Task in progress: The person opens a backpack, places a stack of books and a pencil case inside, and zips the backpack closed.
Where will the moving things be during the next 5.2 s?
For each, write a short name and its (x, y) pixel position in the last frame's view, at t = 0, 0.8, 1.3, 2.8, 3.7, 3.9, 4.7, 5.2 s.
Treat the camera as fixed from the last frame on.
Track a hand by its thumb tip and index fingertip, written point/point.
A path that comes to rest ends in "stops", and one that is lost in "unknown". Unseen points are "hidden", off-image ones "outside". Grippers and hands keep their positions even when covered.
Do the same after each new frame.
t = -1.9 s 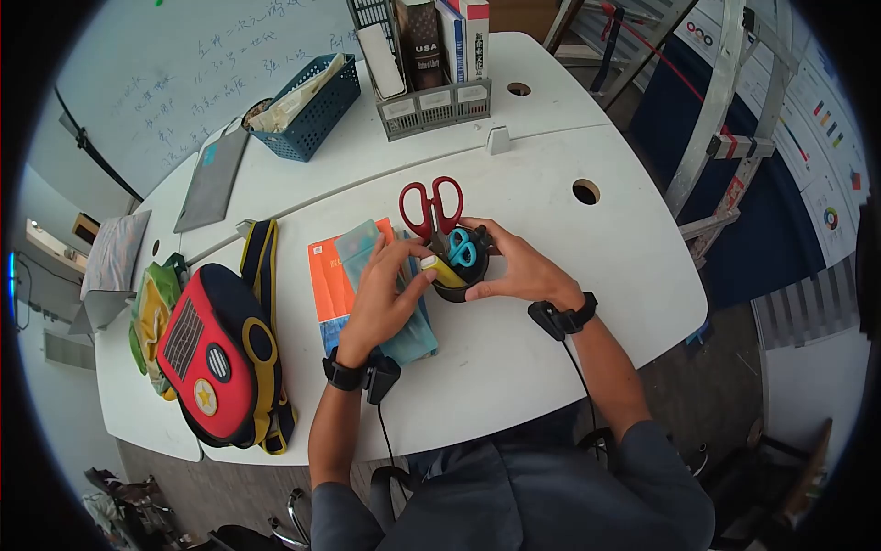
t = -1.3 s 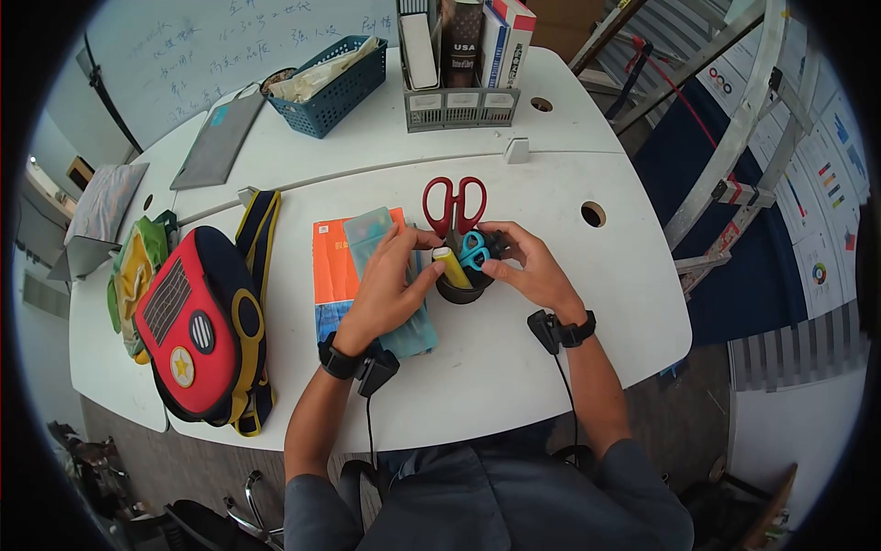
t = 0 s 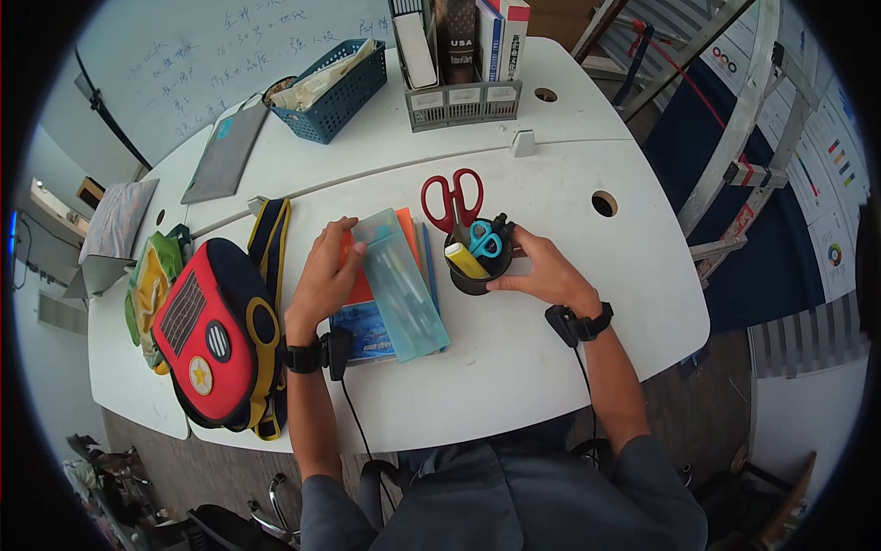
black mesh pen holder with scissors: (478, 262) (477, 256) (477, 256) (468, 270) (495, 256) stops
translucent teal pencil case: (399, 285) (399, 285) (406, 284) (405, 284) (408, 277) (411, 273) (596, 312) (567, 258)
stack of books with orange and blue cover: (374, 289) (374, 289) (374, 289) (378, 295) (374, 306) (371, 309) (392, 300) (420, 296)
left hand: (362, 246)/(353, 223) (371, 261)/(357, 224) (406, 286)/(372, 224) (365, 272)/(340, 234) (353, 298)/(334, 268) (361, 306)/(329, 278) (368, 318)/(333, 279) (386, 316)/(354, 271)
right hand: (485, 289)/(490, 237) (490, 284)/(495, 232) (485, 289)/(492, 232) (466, 303)/(470, 235) (396, 346)/(422, 275) (414, 329)/(421, 264) (607, 358)/(618, 307) (562, 297)/(589, 252)

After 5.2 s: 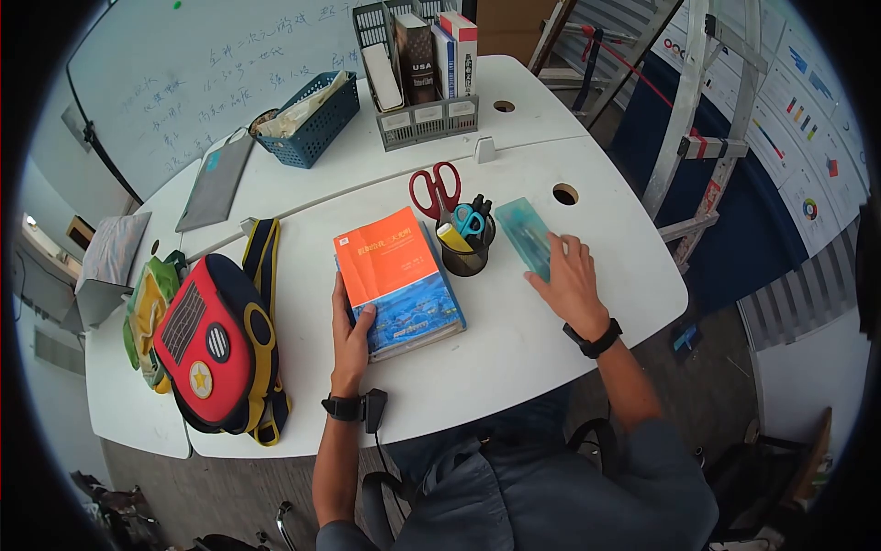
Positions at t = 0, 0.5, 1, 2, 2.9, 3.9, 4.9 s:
black mesh pen holder with scissors: (465, 244) (472, 242) (578, 219) (552, 227) stops
translucent teal pencil case: (533, 242) (514, 263) stops
stack of books with orange and blue cover: (399, 282) (407, 281) (409, 280) (409, 280) (416, 281) (404, 280) (420, 292)
left hand: (372, 307)/(340, 271) (379, 304)/(352, 270) (379, 304)/(355, 271) (374, 302)/(353, 275) (388, 277)/(376, 268) (408, 319)/(367, 277) (295, 336)/(278, 309)
right hand: (533, 278)/(551, 234) (457, 249)/(480, 177) (564, 218)/(600, 158) (539, 234)/(578, 185) (431, 289)/(447, 243) (436, 319)/(441, 247) (443, 292)/(438, 283)

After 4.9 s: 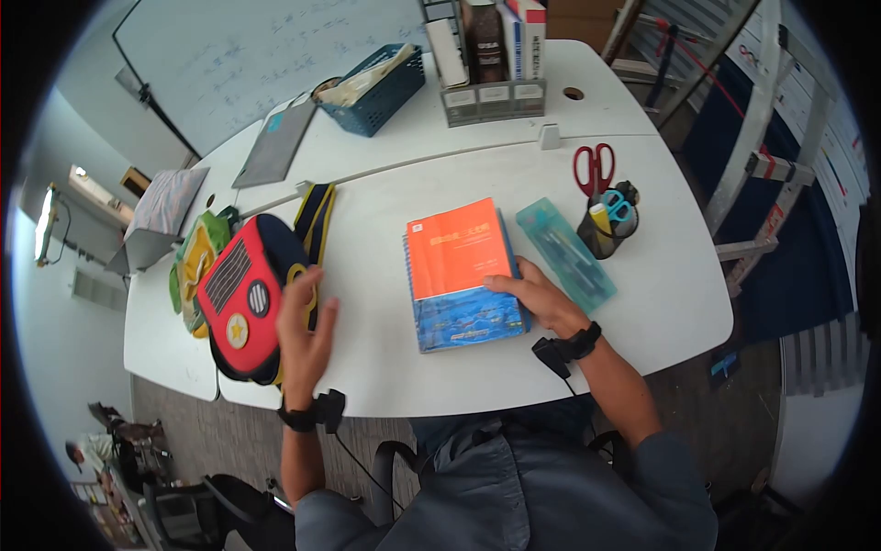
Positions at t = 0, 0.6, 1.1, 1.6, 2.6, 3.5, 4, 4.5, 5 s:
translucent teal pencil case: (566, 253) (566, 253) (566, 253) (566, 253) (566, 253) (566, 253) (558, 271) (437, 308) hidden
stack of books with orange and blue cover: (464, 274) (461, 282) (543, 358) (464, 365) hidden (423, 287) stops
red and navy backpack: (256, 298) (259, 300) (380, 281) (400, 275) (428, 258) (431, 263) (426, 269) (422, 269) (420, 250)
left hand: (332, 302)/(318, 275) (245, 306)/(239, 289) (349, 235)/(345, 228) (406, 261)/(417, 238) (432, 304)/(456, 272) (388, 274)/(395, 255) (376, 245)/(378, 233) (383, 204)/(383, 193) (392, 242)/(394, 218)
right hand: (486, 278)/(484, 267) (485, 280)/(486, 267) (586, 361)/(578, 308) (496, 339)/(487, 319) (445, 238)/(439, 212) (514, 323)/(522, 300) (565, 309)/(587, 267) (488, 326)/(469, 275) (417, 209)/(407, 190)

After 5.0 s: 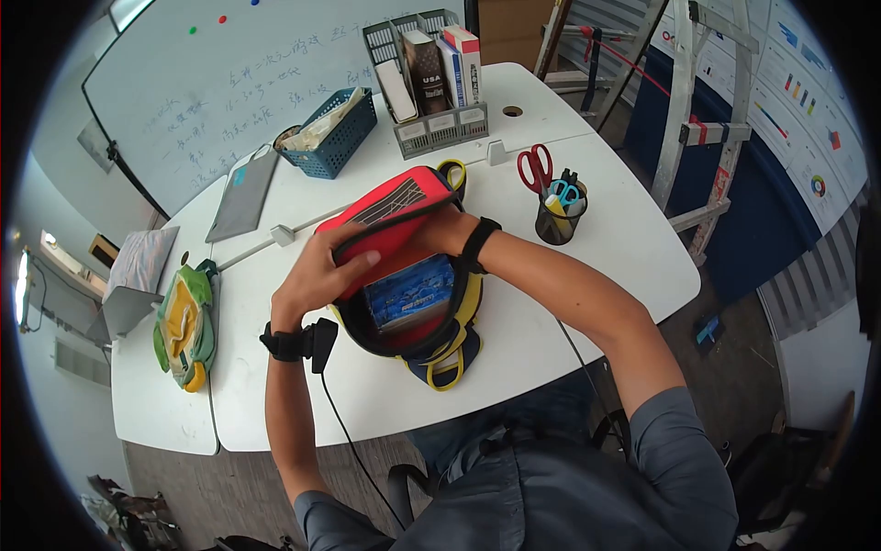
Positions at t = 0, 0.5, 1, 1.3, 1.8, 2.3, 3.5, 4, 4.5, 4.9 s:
left hand: (375, 252)/(373, 234) (344, 203)/(342, 199) (344, 224)/(344, 214) (370, 272)/(382, 247) (402, 322)/(416, 290) (335, 337)/(341, 312) (337, 323)/(351, 328) (349, 311)/(356, 307) (365, 305)/(343, 301) (467, 307)/(459, 299)
right hand: (390, 229)/(378, 214) (393, 224)/(376, 208) (430, 261)/(419, 251) (524, 266)/(508, 249) (547, 221)/(569, 157) (552, 228)/(592, 167) (375, 377)/(374, 371) (448, 352)/(459, 342) (471, 253)/(490, 249) (475, 231)/(492, 228)

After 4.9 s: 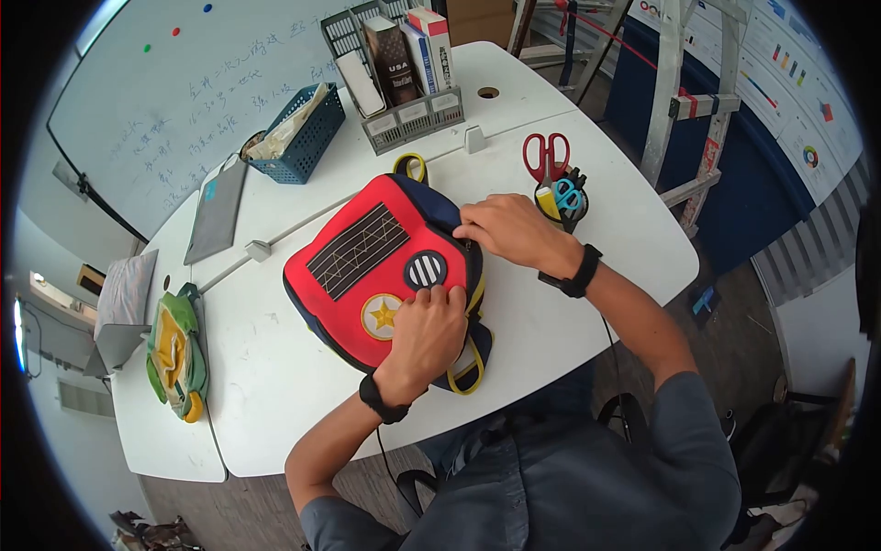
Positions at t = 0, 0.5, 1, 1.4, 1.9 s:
red and navy backpack: (384, 275) (399, 291) (412, 296) stops
left hand: (457, 315)/(447, 308) (469, 357)/(471, 352) (372, 282)/(353, 242) (382, 277)/(357, 229) (377, 293)/(356, 235)
right hand: (458, 234)/(477, 228) (436, 231)/(454, 226) (362, 244)/(364, 193) (388, 263)/(378, 208) (409, 276)/(387, 213)

